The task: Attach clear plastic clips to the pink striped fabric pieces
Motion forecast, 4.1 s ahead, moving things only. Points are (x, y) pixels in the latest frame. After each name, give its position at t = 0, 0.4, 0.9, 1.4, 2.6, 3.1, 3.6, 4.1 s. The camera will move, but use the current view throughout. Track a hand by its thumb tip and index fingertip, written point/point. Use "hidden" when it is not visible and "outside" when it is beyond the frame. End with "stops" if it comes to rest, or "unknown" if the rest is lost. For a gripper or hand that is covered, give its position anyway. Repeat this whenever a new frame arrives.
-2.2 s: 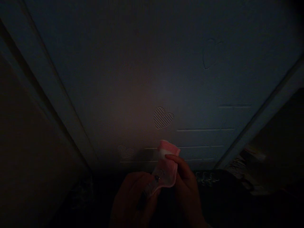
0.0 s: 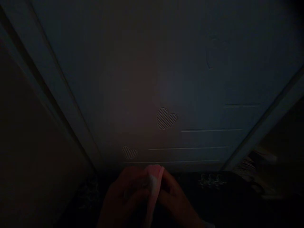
pink striped fabric piece: (154, 187) (153, 192) (153, 193) (156, 189) (154, 182) (155, 177) (155, 181) (156, 187)
clear plastic clip: (142, 184) (143, 184) (144, 183) (148, 179) hidden hidden hidden (143, 175)
left hand: (145, 187)/(148, 176) (141, 181)/(142, 172) (147, 188)/(148, 176) (161, 202)/(145, 162) (150, 185)/(144, 169) unknown
right hand: (146, 189)/(144, 177) (142, 186)/(140, 177) (143, 200)/(145, 183) (149, 183)/(150, 170) (151, 184)/(149, 168) (156, 181)/(151, 161) (155, 184)/(149, 164) (150, 188)/(147, 168)

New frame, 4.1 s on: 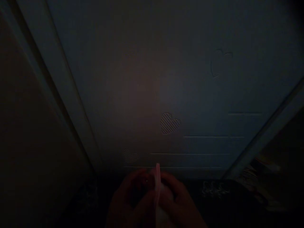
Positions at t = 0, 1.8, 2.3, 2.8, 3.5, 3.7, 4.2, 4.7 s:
pink striped fabric piece: (159, 194) (162, 198) (164, 204) (163, 203) (155, 205) (152, 205) (149, 210) (151, 214)
clear plastic clip: (145, 181) hidden (150, 189) (148, 190) (144, 183) (140, 184) (139, 187) (138, 186)
left hand: (148, 190)/(144, 174) (149, 192)/(151, 178) (155, 193)/(153, 182) (150, 188)/(137, 170) (148, 180)/(138, 170) (143, 181)/(135, 170) (139, 175)/(134, 168) (138, 174)/(133, 167)
right hand: (153, 196)/(150, 174) (159, 190)/(148, 188) (159, 188)/(152, 183) (158, 196)/(152, 187) (152, 187)/(148, 183) (145, 198)/(142, 185) (144, 213)/(141, 204) (151, 206)/(146, 205)

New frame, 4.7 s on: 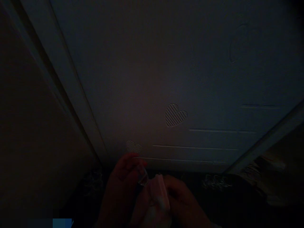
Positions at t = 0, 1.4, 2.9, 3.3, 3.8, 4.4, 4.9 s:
pink striped fabric piece: (154, 201) (162, 184) (167, 192) (163, 192) (164, 188) (167, 182) (165, 185)
clear plastic clip: (142, 175) hidden (159, 182) (151, 174) (154, 175) (157, 175) (159, 175)
left hand: (142, 164)/(137, 157) (151, 176)/(160, 166) (162, 190)/(159, 179) (152, 174)/(150, 170) (160, 180)/(156, 175) (163, 185)/(161, 184) (161, 180)/(160, 177)
right hand: (155, 194)/(150, 193) (159, 176)/(156, 161) (172, 162)/(166, 173) (164, 182)/(160, 175) (169, 166)/(159, 169) (167, 166)/(163, 166) (179, 162)/(163, 161)

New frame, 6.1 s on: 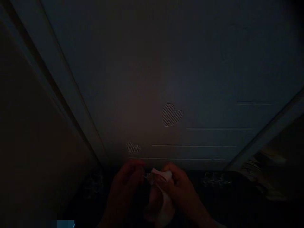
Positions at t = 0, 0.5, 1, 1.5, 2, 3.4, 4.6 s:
pink striped fabric piece: (160, 195) (170, 163) (161, 163) (169, 160) (170, 163) (158, 182) (170, 164)
clear plastic clip: (148, 177) (149, 169) (147, 159) (159, 178) (157, 171) hidden (164, 171)
left hand: (141, 167)/(143, 167) (140, 166)/(139, 164) (146, 166)/(142, 166) (165, 184)/(165, 167) (161, 177)/(161, 178) (155, 170)/(152, 177) (164, 183)/(165, 176)
right hand: (155, 175)/(158, 182) (181, 157)/(168, 156) (165, 166)/(156, 158) (175, 156)/(170, 158) (182, 161)/(174, 157) (165, 160)/(159, 172) (176, 154)/(165, 159)

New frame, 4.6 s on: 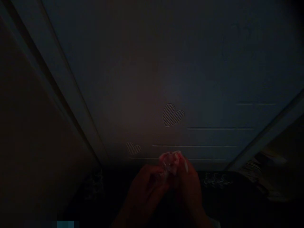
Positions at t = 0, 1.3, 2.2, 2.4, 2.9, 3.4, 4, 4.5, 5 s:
pink striped fabric piece: (171, 165) (170, 176) (166, 184) (170, 179) (172, 166) (178, 167) (171, 166) (173, 170) (170, 170)
clear plastic clip: (165, 172) (159, 173) (160, 176) (160, 177) (163, 168) (165, 169) (162, 172) (161, 174) (160, 171)
left hand: (165, 183)/(165, 176) (157, 180)/(159, 171) (160, 181)/(160, 173) (162, 186)/(161, 181) (160, 183)/(158, 177) (163, 173)/(164, 173) (160, 177)/(166, 166) (160, 178)/(157, 169) (156, 177)/(152, 167)
right hand: (176, 155)/(165, 159) (173, 154)/(167, 167) (163, 160)/(164, 168) (169, 155)/(168, 162) (180, 157)/(171, 150) (188, 158)/(175, 152) (171, 166)/(169, 156) (181, 160)/(170, 157) (178, 160)/(175, 153)

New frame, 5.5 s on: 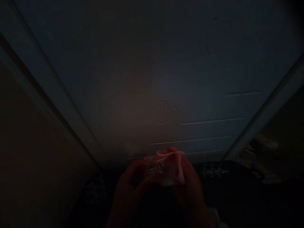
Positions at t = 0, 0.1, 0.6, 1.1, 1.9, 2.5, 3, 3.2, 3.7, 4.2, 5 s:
pink striped fabric piece: (167, 167) (166, 170) (153, 184) (156, 187) (158, 194) (163, 187) (177, 168) (175, 166) (169, 164) (164, 170) (152, 182)
clear plastic clip: (155, 169) (154, 171) (144, 171) (149, 172) (157, 172) (163, 172) (168, 174) (168, 171) (164, 162) (161, 167) (156, 176)
left hand: (150, 175)/(147, 168) (148, 175)/(146, 168) (146, 171)/(143, 169) (155, 171)/(152, 171) (144, 173)/(146, 168) (160, 183)/(162, 181) (168, 185)/(169, 175) (167, 180)/(169, 165) (163, 175)/(170, 163) (146, 171)/(152, 165) (157, 177)/(156, 168)
right hand: (178, 154)/(169, 151) (174, 155)/(164, 154) (146, 177)/(143, 169) (149, 172)/(145, 176) (150, 173)/(146, 176) (164, 155)/(161, 156) (176, 151)/(170, 153) (181, 150)/(168, 147) (175, 155)/(159, 147) (160, 160)/(156, 156) (152, 176)/(142, 172)

